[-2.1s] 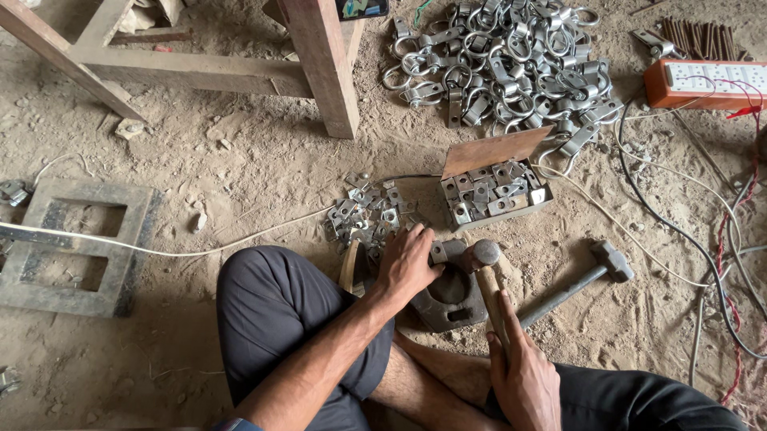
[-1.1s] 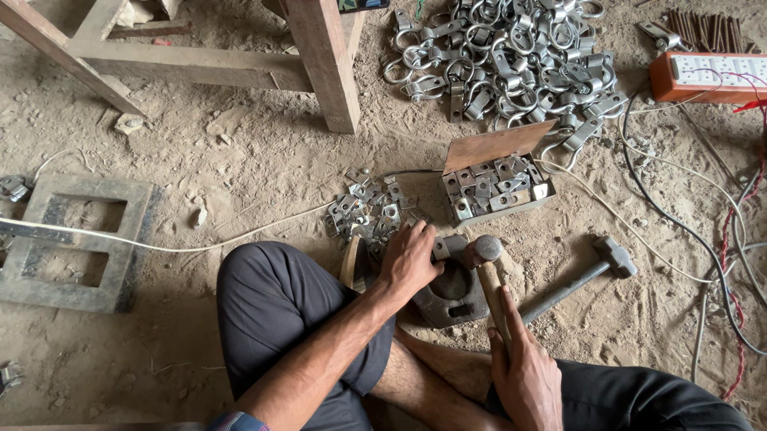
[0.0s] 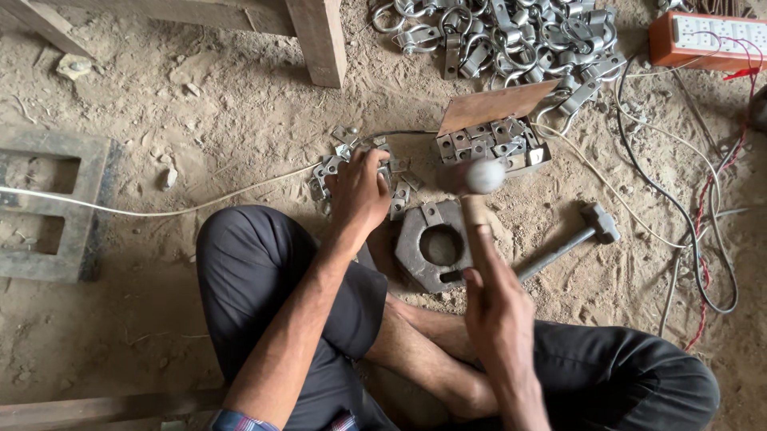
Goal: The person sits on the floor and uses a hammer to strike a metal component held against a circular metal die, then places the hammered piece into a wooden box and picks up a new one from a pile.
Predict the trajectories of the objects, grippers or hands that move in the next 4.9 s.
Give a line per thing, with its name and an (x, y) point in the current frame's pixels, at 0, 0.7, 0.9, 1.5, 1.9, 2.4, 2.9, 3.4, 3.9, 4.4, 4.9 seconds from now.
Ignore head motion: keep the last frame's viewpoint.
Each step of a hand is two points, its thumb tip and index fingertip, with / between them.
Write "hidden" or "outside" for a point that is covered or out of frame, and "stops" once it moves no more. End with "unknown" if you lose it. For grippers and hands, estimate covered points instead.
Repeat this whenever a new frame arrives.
wooden-handled ball-peen hammer: (478, 225) (462, 243) (490, 256) (501, 262) (503, 263) (496, 260) (501, 259) (496, 264) stops
left hand: (380, 179)/(382, 156) (434, 225)/(424, 198) (428, 223)/(422, 194) (475, 143)/(504, 133) (515, 167)/(534, 136) (506, 169)/(529, 141) (509, 168)/(532, 132) (511, 170)/(535, 136) (354, 154)/(352, 148) (362, 161)/(373, 158) (381, 145)/(381, 149)
right hand: (468, 271)/(481, 227) (462, 281)/(470, 235) (487, 297)/(496, 252) (494, 303)/(507, 256) (494, 307)/(509, 256) (490, 302)/(501, 255) (494, 301)/(507, 255) (490, 306)/(502, 256) stops

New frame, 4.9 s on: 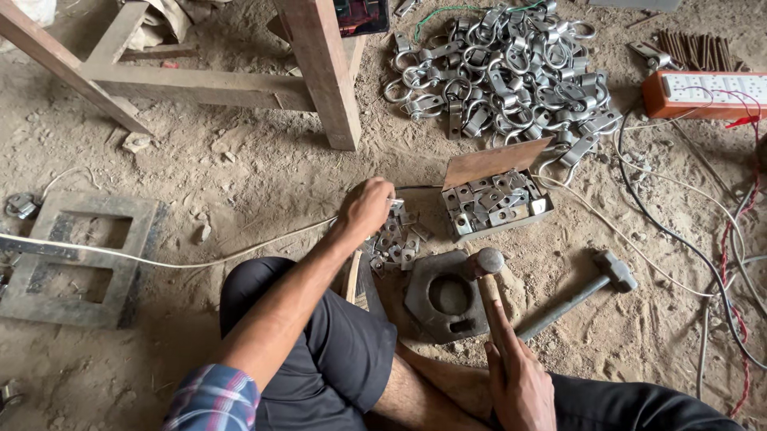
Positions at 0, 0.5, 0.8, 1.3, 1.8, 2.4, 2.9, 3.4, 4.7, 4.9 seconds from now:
wooden-handled ball-peen hammer: (494, 305) (492, 300) (492, 300) (493, 303) (492, 304) (493, 297) (459, 290) (467, 303) (527, 295) (487, 286)
small metal bracket with hole: (394, 204) (436, 236) (432, 244) (428, 249) (439, 259) stops
left hand: (388, 197)/(388, 200) (434, 246)/(436, 231) (435, 254)/(432, 234) (447, 258)/(432, 241) (447, 275)/(438, 247) (405, 238)/(407, 228) (375, 208)/(384, 193) (446, 275)/(442, 249) (398, 230)/(402, 209) (397, 227)/(403, 205)
right hand: (488, 345)/(496, 294) (489, 341)/(496, 295) (488, 341)/(496, 291) (490, 344)/(499, 294) (486, 342)/(494, 298) (486, 338)/(497, 294) (459, 331)/(465, 284) (462, 342)/(471, 293) (507, 335)/(538, 304) (480, 320)/(487, 278)

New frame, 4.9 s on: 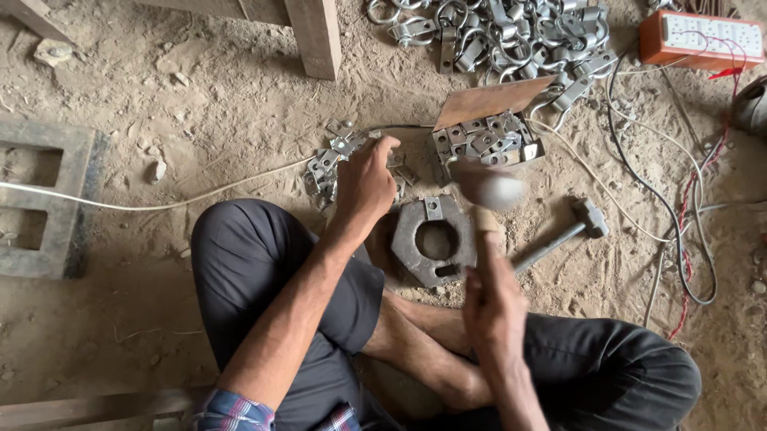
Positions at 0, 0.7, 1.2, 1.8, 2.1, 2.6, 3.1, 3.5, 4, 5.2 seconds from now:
wooden-handled ball-peen hammer: (487, 235) (471, 247) (474, 249) (471, 249) (470, 250) (469, 249) (470, 251) (480, 247) (450, 235) (474, 257)
left hand: (384, 167)/(392, 143) (420, 219)/(425, 183) (425, 216)/(421, 198) (429, 219)/(422, 190) (426, 227)/(417, 181) (425, 226)/(413, 190) (426, 225)/(414, 185) (407, 217)/(400, 181) (377, 168)/(386, 148) (424, 223)/(432, 192)
right hand: (476, 268)/(489, 226) (469, 289)/(481, 242) (469, 289)/(483, 239) (467, 289)/(479, 241) (466, 289)/(479, 240) (465, 289)/(477, 242) (464, 289)/(480, 240) (476, 285)/(490, 240) (448, 277)/(457, 234) (476, 301)/(481, 250)

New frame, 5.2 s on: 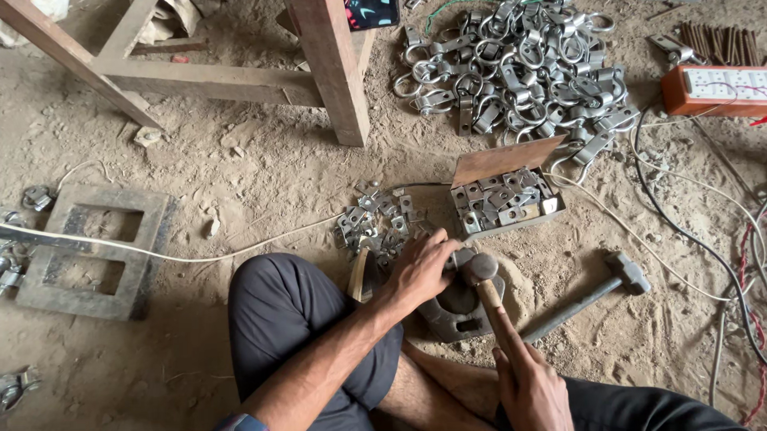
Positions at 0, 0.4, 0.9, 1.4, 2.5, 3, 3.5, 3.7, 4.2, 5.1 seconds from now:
wooden-handled ball-peen hammer: (494, 310) (495, 309) (496, 307) (502, 305) (503, 307) (503, 302) (497, 271) (461, 283) (478, 295) (501, 304)
left hand: (448, 276)/(454, 246) (448, 262)/(448, 230) (448, 263)/(442, 250) (442, 276)/(444, 246) (449, 280)/(449, 238) (444, 275)/(436, 229) (393, 207)/(396, 174) (391, 208)/(398, 179) (447, 283)/(446, 245) (443, 271)/(444, 239)
right hand: (497, 355)/(500, 303) (498, 353)/(499, 300) (499, 351)/(503, 299) (501, 348)/(515, 303) (501, 352)/(512, 303) (505, 342)/(512, 299) (485, 309)/(496, 278) (464, 327)/(467, 281) (485, 341)/(491, 296) (502, 352)/(508, 302)

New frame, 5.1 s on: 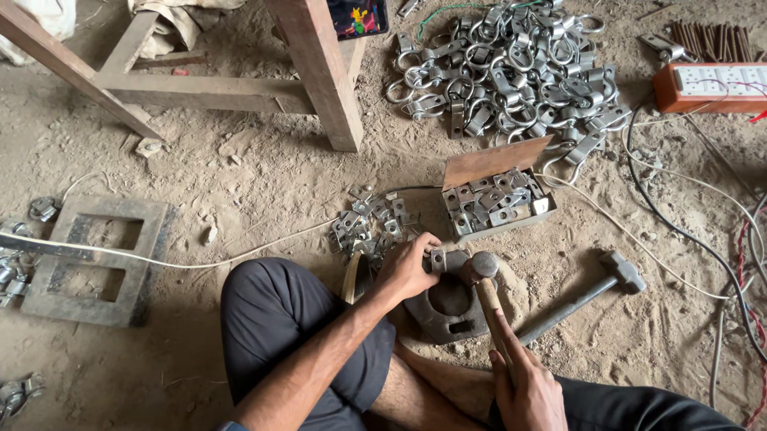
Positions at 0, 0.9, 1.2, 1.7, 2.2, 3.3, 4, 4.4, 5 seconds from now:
wooden-handled ball-peen hammer: (491, 308) (534, 289) (457, 289) (480, 295) (485, 306) (486, 306) (483, 305) (483, 304) (511, 281)
left hand: (435, 276)/(435, 244) (391, 213)/(399, 198) (386, 215)/(397, 192) (439, 273)/(434, 245) (437, 274)/(436, 245) (437, 284)/(434, 245) (436, 286)/(426, 237) (435, 280)/(426, 233) (391, 218)/(394, 209)
right hand: (493, 356)/(498, 306) (511, 342)/(549, 305) (463, 328)/(459, 288) (481, 338)/(496, 295) (484, 354)/(497, 308) (483, 354)/(495, 305) (481, 355)/(496, 305) (480, 351)/(493, 300) (498, 334)/(525, 295)

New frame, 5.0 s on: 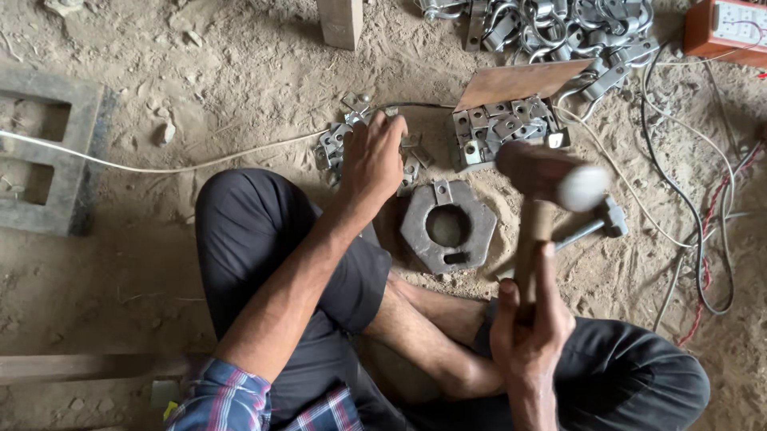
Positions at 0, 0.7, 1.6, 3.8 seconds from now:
wooden-handled ball-peen hammer: (536, 227) (469, 225) (500, 242) (489, 254)
left hand: (391, 142)/(397, 132) (439, 208)/(442, 170) (468, 146)/(490, 147) (374, 126)/(375, 117)
right hand: (511, 281)/(550, 244) (462, 264)/(479, 224) (489, 288)/(508, 243) (486, 303)/(499, 255)

